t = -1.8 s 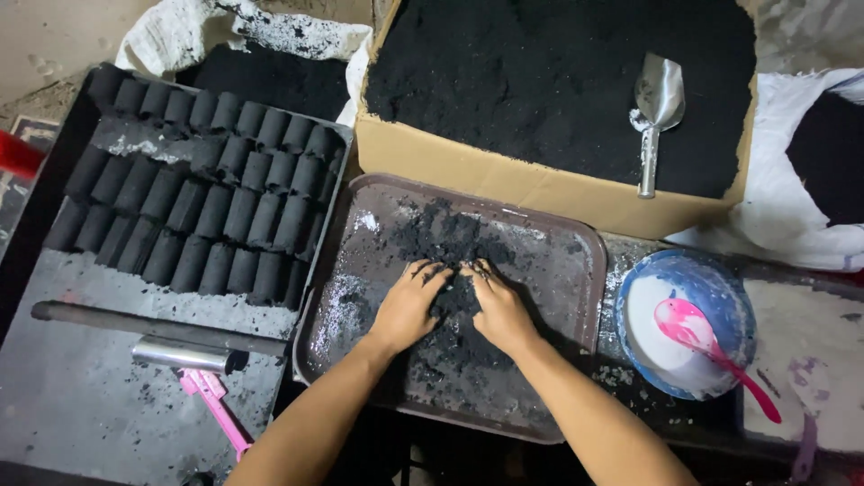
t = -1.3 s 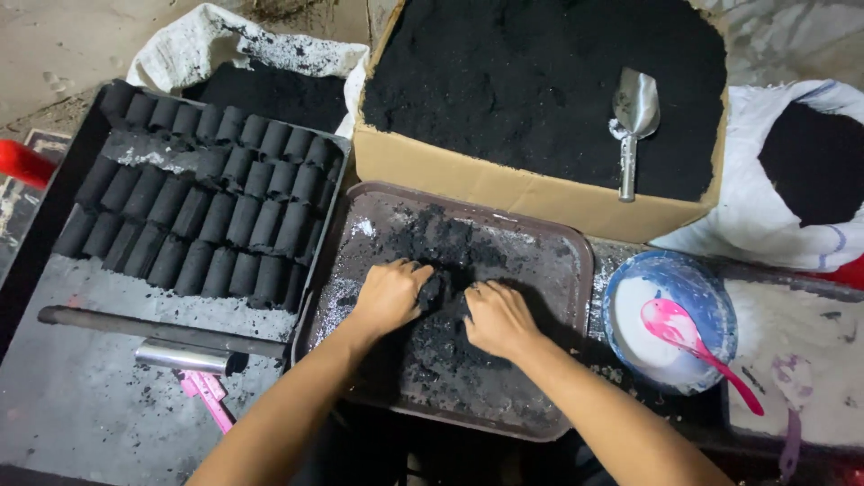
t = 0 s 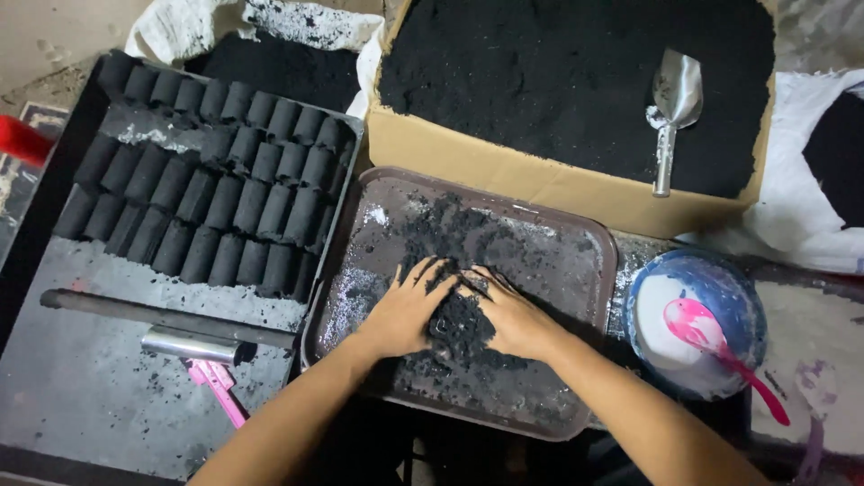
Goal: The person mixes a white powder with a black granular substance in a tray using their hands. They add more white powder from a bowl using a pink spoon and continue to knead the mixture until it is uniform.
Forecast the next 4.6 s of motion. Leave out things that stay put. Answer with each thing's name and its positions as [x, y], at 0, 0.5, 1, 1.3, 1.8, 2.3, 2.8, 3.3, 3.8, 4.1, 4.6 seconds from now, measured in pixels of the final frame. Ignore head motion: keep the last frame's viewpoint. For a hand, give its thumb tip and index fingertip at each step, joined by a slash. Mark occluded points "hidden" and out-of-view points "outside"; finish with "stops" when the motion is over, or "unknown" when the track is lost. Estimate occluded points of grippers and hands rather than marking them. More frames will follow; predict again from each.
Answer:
black charcoal mixture: [458, 308] [465, 294] [464, 306] [471, 306] [461, 296] [468, 292] [460, 279] [464, 285] [455, 284] [456, 286] [461, 293]
left hand: [436, 355]/[457, 278] [434, 274]/[441, 264] [428, 300]/[443, 277] [452, 338]/[467, 294] [468, 325]/[472, 323] [423, 322]/[416, 278] [432, 273]/[401, 232] [438, 286]/[427, 241] [426, 286]/[422, 233] [450, 358]/[425, 267] [438, 303]/[453, 266]
right hand: [486, 344]/[460, 288] [496, 284]/[492, 264] [492, 317]/[490, 282] [483, 320]/[502, 269] [459, 321]/[485, 261] [519, 356]/[557, 326] [486, 283]/[513, 251] [502, 268]/[513, 237] [481, 275]/[477, 236] [491, 292]/[479, 240] [495, 294]/[463, 268]

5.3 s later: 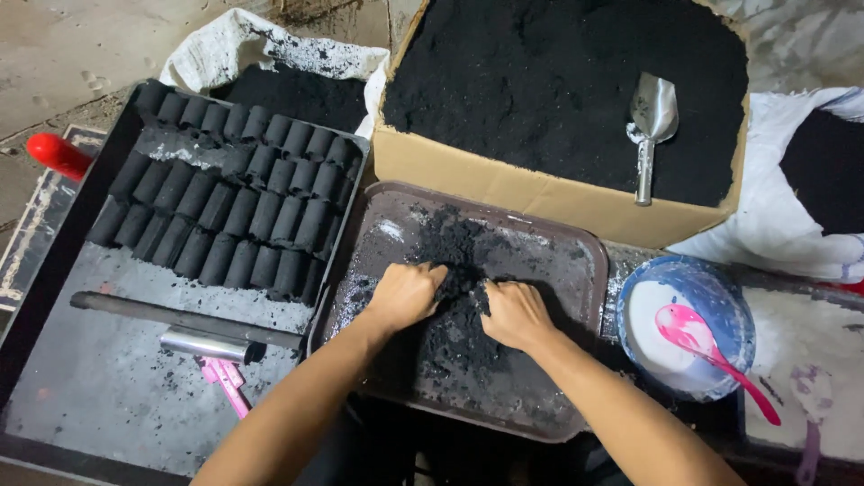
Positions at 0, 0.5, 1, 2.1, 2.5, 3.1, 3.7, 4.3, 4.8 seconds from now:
black charcoal mixture: [458, 300] [457, 302] [454, 284] [465, 279] [461, 287] [460, 297] stops
left hand: [432, 300]/[437, 278] [418, 373]/[441, 289] [458, 340]/[433, 268] [452, 234]/[448, 204] [455, 283]/[455, 234] [447, 275]/[461, 253] [441, 306]/[457, 268] [424, 283]/[436, 265] [428, 308]/[444, 256]
right hand: [489, 310]/[489, 295] [484, 364]/[483, 299] [480, 319]/[484, 270] [486, 227]/[483, 221] [468, 269]/[451, 242] [474, 280]/[465, 263] [477, 310]/[467, 279] [492, 300]/[488, 274] [497, 318]/[493, 275]

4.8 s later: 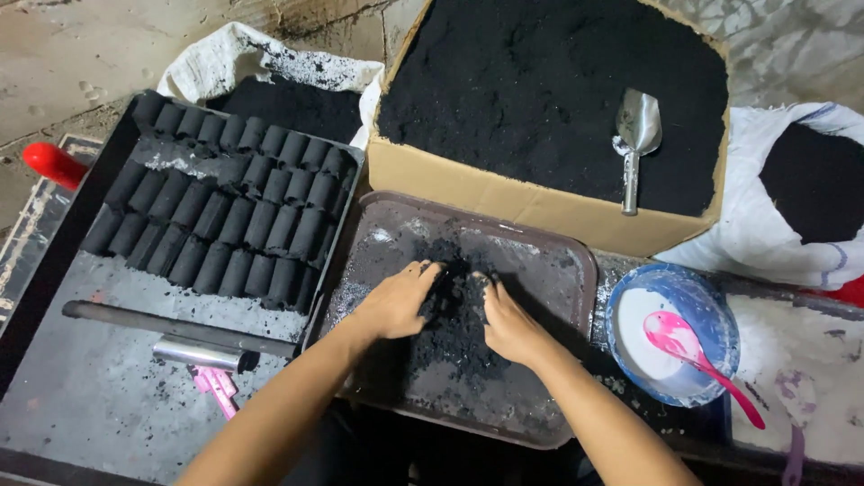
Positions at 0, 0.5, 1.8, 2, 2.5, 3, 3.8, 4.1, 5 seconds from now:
black charcoal mixture: [454, 311] [449, 310] [458, 290] [455, 297] [449, 297] [449, 293] [445, 280] [445, 287] [451, 294]
left hand: [423, 319]/[438, 268] [425, 302]/[438, 285] [442, 351]/[448, 270] [437, 391]/[424, 298] [432, 378]/[422, 277] [413, 350]/[432, 274] [437, 328]/[464, 299] [431, 302]/[450, 289] [458, 308]/[465, 294]
right hand: [490, 329]/[486, 286] [465, 312]/[474, 312] [464, 304]/[475, 270] [496, 281]/[507, 252] [460, 329]/[471, 270] [475, 341]/[471, 283] [461, 319]/[448, 316] [461, 329]/[451, 319] [457, 347]/[459, 341]

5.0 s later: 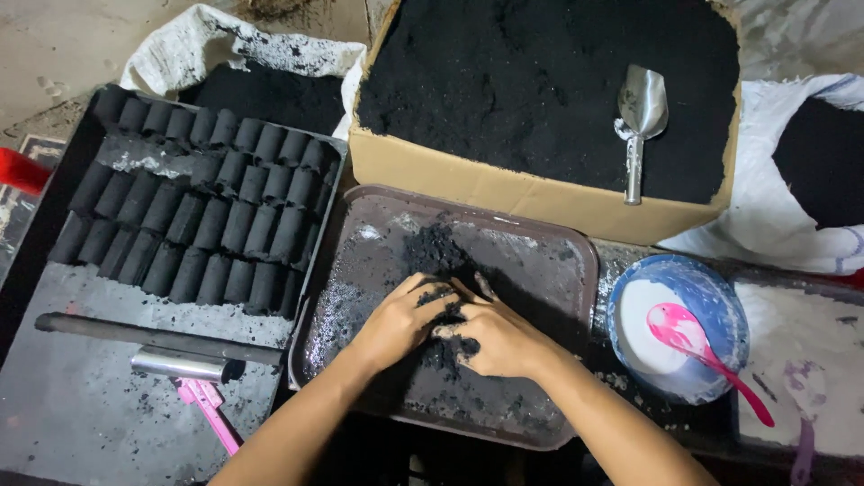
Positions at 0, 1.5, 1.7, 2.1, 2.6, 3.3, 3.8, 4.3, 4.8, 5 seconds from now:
left hand: [452, 315]/[458, 300] [421, 331]/[427, 274] [420, 316]/[435, 289] [415, 336]/[437, 292] [444, 328]/[433, 267] [432, 329]/[441, 248] [418, 288]/[438, 249] [424, 358]/[435, 288] [449, 326]/[451, 266] [437, 323]/[454, 285]
right hand: [450, 359]/[453, 351] [443, 291]/[436, 276] [469, 301]/[450, 283] [482, 323]/[465, 296] [465, 290]/[461, 251] [466, 314]/[443, 272] [463, 281]/[462, 249] [466, 345]/[464, 289] [458, 297]/[462, 266] [474, 342]/[463, 287]

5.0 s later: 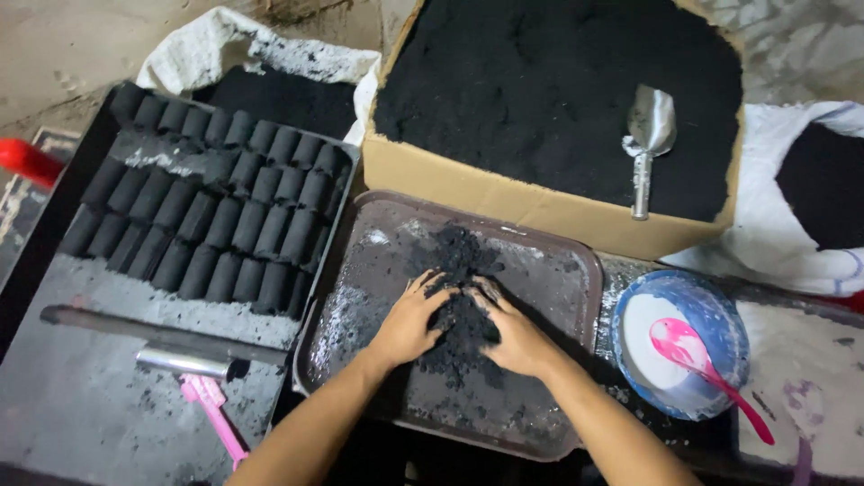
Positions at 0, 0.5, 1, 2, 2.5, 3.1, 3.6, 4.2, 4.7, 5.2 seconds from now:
left hand: [442, 327]/[461, 290] [436, 324]/[454, 283] [442, 305]/[450, 260] [431, 342]/[453, 297] [419, 307]/[430, 273] [423, 302]/[437, 265] [442, 311]/[433, 263] [448, 279]/[443, 253] [444, 376]/[454, 304] [429, 323]/[445, 288]
right hand: [478, 348]/[469, 292] [476, 324]/[470, 283] [481, 303]/[490, 266] [468, 343]/[468, 303] [492, 299]/[489, 272] [459, 307]/[450, 273] [434, 283]/[432, 259] [455, 282]/[469, 252] [468, 363]/[454, 296] [471, 320]/[466, 284]

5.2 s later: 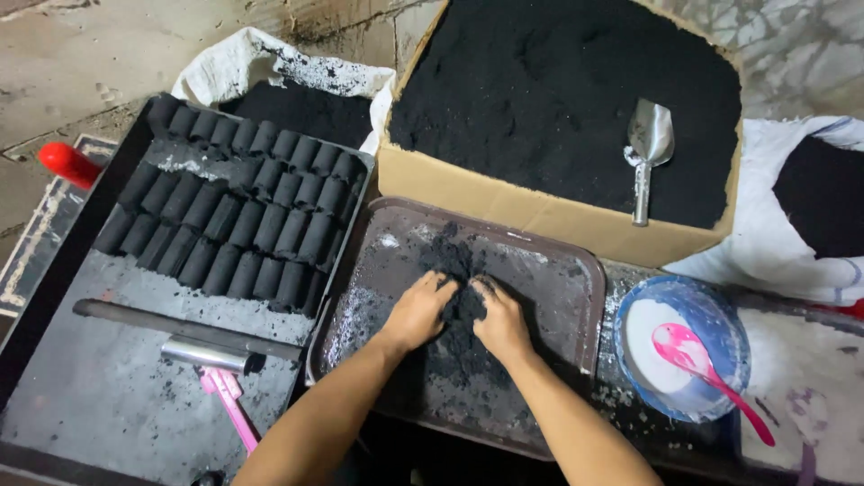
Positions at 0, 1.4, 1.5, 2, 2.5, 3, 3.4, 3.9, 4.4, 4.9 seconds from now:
left hand: [437, 320]/[453, 286] [452, 272]/[453, 285] [445, 265]/[448, 271] [435, 268]/[435, 272] [435, 258]/[439, 275] [429, 287]/[440, 269] [429, 290]/[432, 279] [423, 285]/[429, 286] [448, 318]/[446, 272] [430, 355]/[439, 285]
right hand: [477, 317]/[472, 282] [473, 275]/[470, 291] [467, 272]/[465, 290] [483, 276]/[462, 288] [460, 271]/[468, 287] [459, 311]/[459, 289] [471, 308]/[473, 290] [481, 303]/[474, 292] [481, 310]/[471, 277] [474, 320]/[460, 304]

